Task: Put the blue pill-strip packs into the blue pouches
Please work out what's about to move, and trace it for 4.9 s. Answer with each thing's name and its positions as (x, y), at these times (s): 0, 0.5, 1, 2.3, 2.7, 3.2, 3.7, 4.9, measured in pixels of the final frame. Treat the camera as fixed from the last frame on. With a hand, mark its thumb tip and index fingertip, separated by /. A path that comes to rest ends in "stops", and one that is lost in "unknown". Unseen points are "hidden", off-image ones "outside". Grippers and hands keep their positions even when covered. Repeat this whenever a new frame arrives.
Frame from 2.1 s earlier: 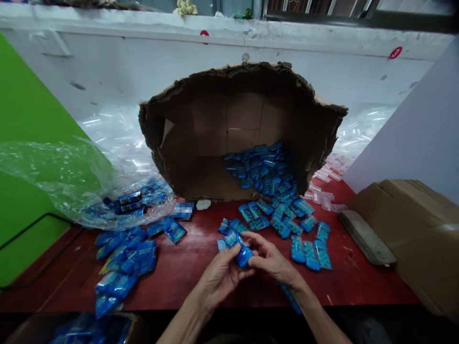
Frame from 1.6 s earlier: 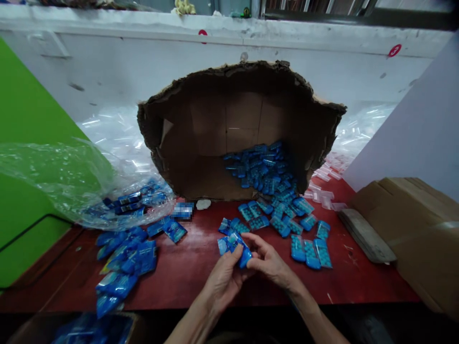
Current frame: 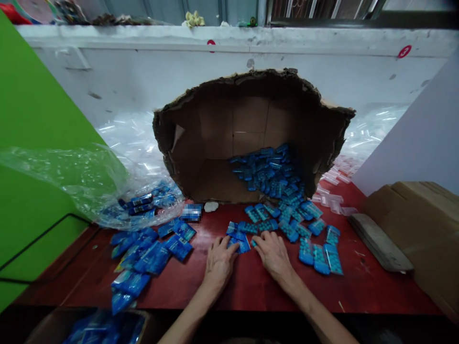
blue pill-strip pack: (255, 242) (279, 240) (279, 240) (279, 240) (273, 237) (267, 237) (265, 246) (260, 255)
blue pouch: (240, 244) (235, 250) (235, 253) (248, 235) (247, 236) (246, 240) (244, 241) (254, 248)
left hand: (235, 252)/(241, 244) (234, 259)/(242, 243) (231, 253)/(228, 244) (249, 230)/(251, 236) (241, 233)/(244, 244) (240, 237)/(242, 247) (241, 239)/(244, 245) (252, 246)/(256, 247)
right hand: (259, 242)/(255, 239) (245, 250)/(240, 249) (246, 243)/(245, 247) (254, 228)/(255, 239) (275, 245)/(273, 237) (269, 244)/(264, 233) (267, 251)/(260, 238) (263, 270)/(253, 230)

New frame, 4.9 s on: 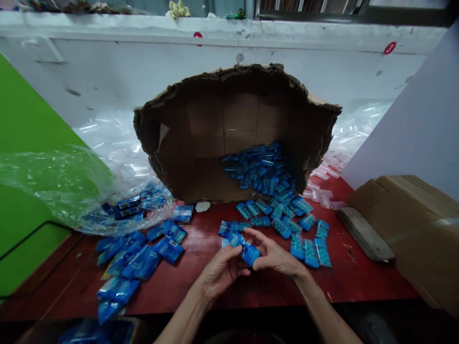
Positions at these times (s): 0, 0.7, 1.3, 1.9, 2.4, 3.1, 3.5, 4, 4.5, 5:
blue pouch: (245, 248) (241, 250) (215, 247) (156, 234) stops
blue pouch: (226, 243) (226, 243) (226, 243) (230, 245) (228, 246) (235, 242) (234, 243) (234, 245) (232, 244) (236, 247)
blue pill-strip pack: (260, 221) (260, 221) (260, 221) (260, 221) (260, 221) (260, 221) (260, 221) (262, 223) (255, 245) (254, 251)
left hand: (242, 246)/(247, 247) (245, 252)/(252, 251) (213, 245)/(222, 241) (226, 248)/(225, 252) (230, 245)/(230, 247) (238, 238)/(237, 247) (237, 242)/(239, 248) (228, 242)/(230, 255) (228, 242)/(231, 251) (233, 242)/(237, 248)
right hand: (253, 270)/(244, 231) (251, 272)/(242, 236) (247, 261)/(241, 240) (239, 246)/(238, 245) (240, 243)/(236, 246) (240, 237)/(240, 244) (244, 237)/(246, 249) (260, 234)/(258, 227) (260, 253)/(253, 239) (254, 260)/(248, 244)

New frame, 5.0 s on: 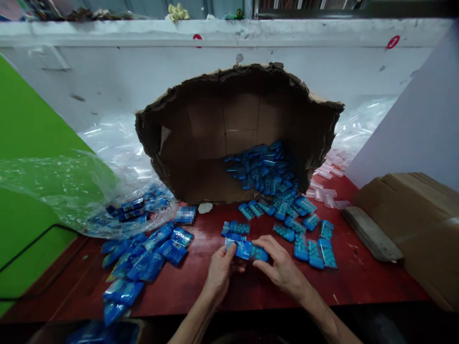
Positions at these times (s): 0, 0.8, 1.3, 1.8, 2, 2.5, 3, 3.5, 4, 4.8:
blue pouch: (239, 248) (246, 255) (248, 256) (242, 254) (183, 242) (181, 225) stops
blue pill-strip pack: (257, 252) (250, 259) hidden hidden hidden hidden hidden hidden hidden hidden
blue pouch: (229, 228) (229, 228) (229, 228) (229, 228) (229, 228) (229, 228) (229, 228) (235, 219) (231, 242) (232, 238)
blue pill-strip pack: (240, 227) (240, 227) (240, 227) (240, 227) (240, 227) (240, 227) (236, 216) (241, 214) stops
blue pouch: hidden (232, 245) (232, 245) (232, 245) (232, 245) (233, 246) (235, 246) (234, 245) (236, 254) (236, 254)
left hand: (235, 243)/(240, 250) (242, 251)/(248, 248) (246, 253)/(253, 252) (241, 252)/(248, 250) (179, 245)/(195, 238) (226, 248)/(227, 250) (229, 236)/(229, 234) (230, 231)/(228, 227) (227, 250)/(226, 241) (233, 240)/(235, 242)
right hand: (257, 261)/(251, 245) (255, 270)/(247, 230) (260, 264)/(252, 234) (255, 263)/(250, 235) (254, 249)/(248, 238) (243, 246)/(242, 251) (240, 229)/(236, 223) (244, 221)/(241, 223) (237, 246)/(237, 248) (241, 241)/(240, 232)

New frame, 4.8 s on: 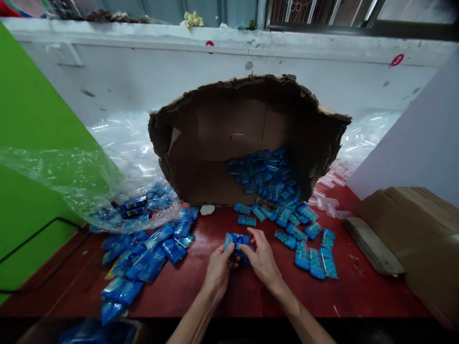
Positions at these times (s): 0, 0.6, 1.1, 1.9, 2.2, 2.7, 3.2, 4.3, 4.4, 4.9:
blue pouch: (237, 242) (240, 239) (242, 249) (242, 247) (242, 247) (247, 247) (245, 249) stops
blue pill-strip pack: (247, 221) (247, 221) (244, 219) (262, 239) (264, 239) (264, 237) (268, 235) (267, 253) (265, 253) (259, 256)
left hand: (236, 244)/(238, 246) (241, 238)/(243, 243) (230, 242)/(231, 252) (232, 243)/(235, 251) (232, 244)/(235, 252) (243, 247)/(244, 246) (239, 248)/(241, 257) (238, 249)/(240, 258) (238, 249)/(242, 258) (242, 250)/(244, 249)
right hand: (243, 245)/(243, 236) (247, 234)/(246, 245) (241, 225)/(237, 216) (270, 239)/(269, 232) (272, 239)/(272, 232) (258, 244)/(260, 230) (260, 241)/(259, 229) (267, 264)/(256, 251) (266, 265)/(255, 252) (254, 264)/(247, 248)

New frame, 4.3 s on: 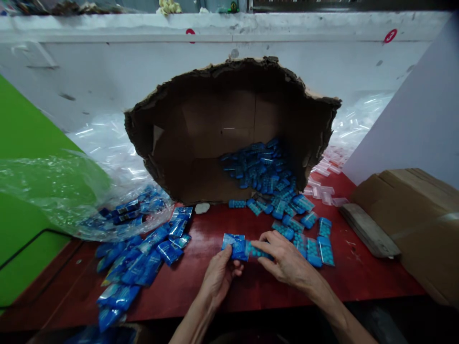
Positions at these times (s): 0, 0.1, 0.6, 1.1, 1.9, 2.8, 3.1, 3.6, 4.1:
blue pouch: (236, 248) (236, 249) (238, 249) (242, 253) (241, 254) (241, 256) (242, 257) (169, 237) (162, 234)
blue pill-strip pack: (256, 250) (254, 251) (249, 254) (248, 256) hidden hidden hidden hidden hidden
blue pouch: (234, 238) (234, 238) (234, 238) (234, 238) (234, 238) (234, 238) (234, 238) (236, 248) (233, 248)
left hand: (232, 246)/(236, 254) (233, 246)/(237, 254) (236, 247)/(239, 245) (238, 255)/(243, 247) (242, 255)/(248, 249) (243, 257)/(249, 252) (244, 257)/(247, 253) (157, 247)/(180, 235) (225, 249)/(226, 254)
right hand: (261, 259)/(250, 247) (261, 260)/(249, 248) (249, 260)/(241, 244) (254, 264)/(246, 232) (252, 263)/(247, 235) (253, 265)/(248, 239) (252, 265)/(245, 245) (247, 248)/(244, 241) (244, 247)/(245, 248)

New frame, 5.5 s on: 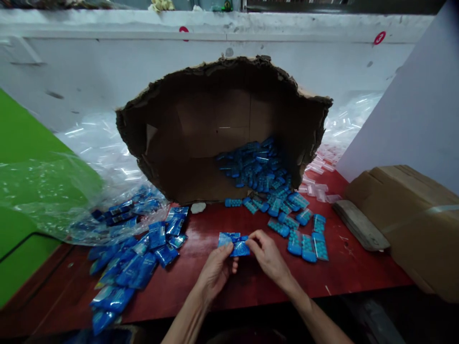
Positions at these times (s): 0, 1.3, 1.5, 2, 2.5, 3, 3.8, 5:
blue pill-strip pack: (278, 227) (274, 227) (270, 227) (266, 230) (270, 234) (270, 234) (263, 240) (246, 258)
left hand: (234, 244)/(235, 250) (235, 250)/(236, 258) (231, 248)/(231, 260) (232, 249)/(231, 257) (242, 257)/(238, 263) (238, 253)/(237, 261) (229, 247)/(233, 255) (235, 255)/(242, 251)
right hand: (252, 237)/(253, 240) (259, 232)/(259, 220) (268, 232)/(266, 222) (266, 235)/(263, 223) (241, 248)/(237, 236) (241, 247)/(242, 231) (262, 246)/(256, 234) (250, 267)/(242, 238)

